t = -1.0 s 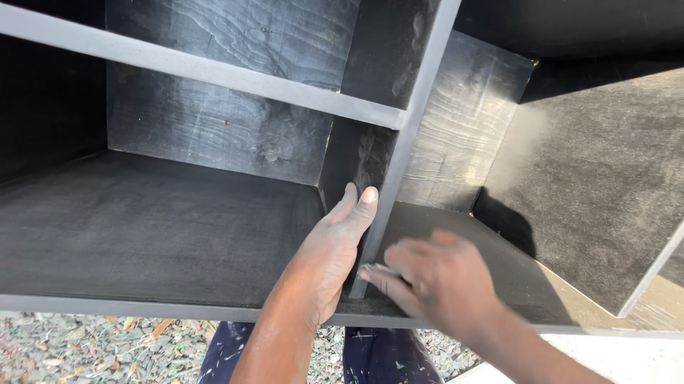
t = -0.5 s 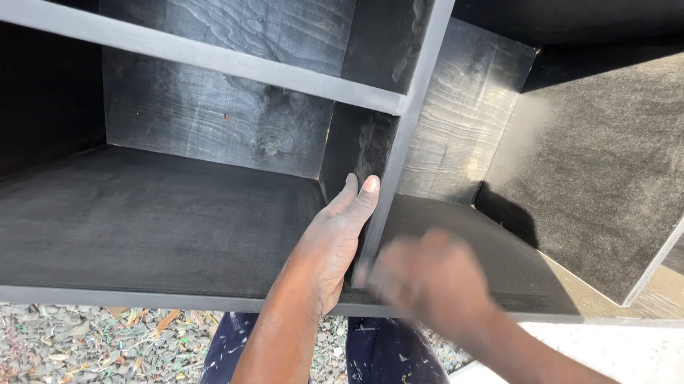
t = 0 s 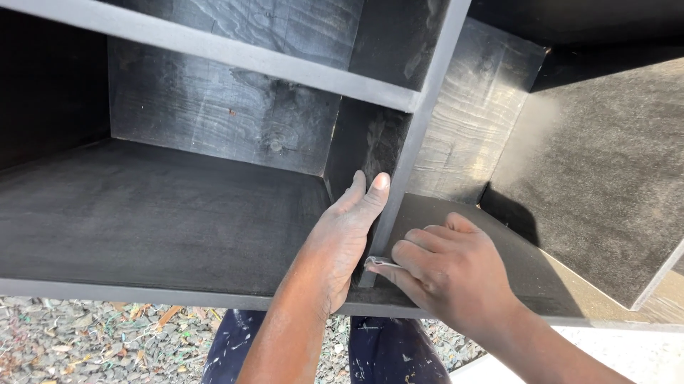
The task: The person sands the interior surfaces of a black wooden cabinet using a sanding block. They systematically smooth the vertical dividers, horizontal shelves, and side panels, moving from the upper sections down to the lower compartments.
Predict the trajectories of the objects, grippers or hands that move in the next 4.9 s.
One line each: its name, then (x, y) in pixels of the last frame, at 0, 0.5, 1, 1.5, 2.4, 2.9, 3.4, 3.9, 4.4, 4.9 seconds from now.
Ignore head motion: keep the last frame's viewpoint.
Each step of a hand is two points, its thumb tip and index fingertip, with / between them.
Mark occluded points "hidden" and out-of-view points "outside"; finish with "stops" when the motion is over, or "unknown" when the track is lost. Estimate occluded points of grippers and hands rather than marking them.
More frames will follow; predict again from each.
folded gray sandpaper: (383, 262) (380, 280) (387, 258) (393, 244) (378, 260) (419, 186) (463, 179) (449, 137) (449, 145) (444, 148)
left hand: (386, 173)/(358, 173) (382, 170)/(356, 172) (388, 165)/(358, 167) (386, 165)/(355, 171) (389, 144)/(358, 161) (391, 142)/(362, 149) (393, 18)/(418, 57) (409, 34)/(436, 80) (409, 38)/(419, 80) (395, 68)/(397, 103)
right hand: (371, 263)/(421, 275) (369, 284)/(416, 289) (383, 257)/(400, 262) (380, 252)/(423, 261) (369, 274)/(404, 279) (397, 188)/(440, 217) (416, 144)/(439, 183) (422, 104)/(426, 134) (415, 117)/(417, 134) (420, 121)/(421, 149)

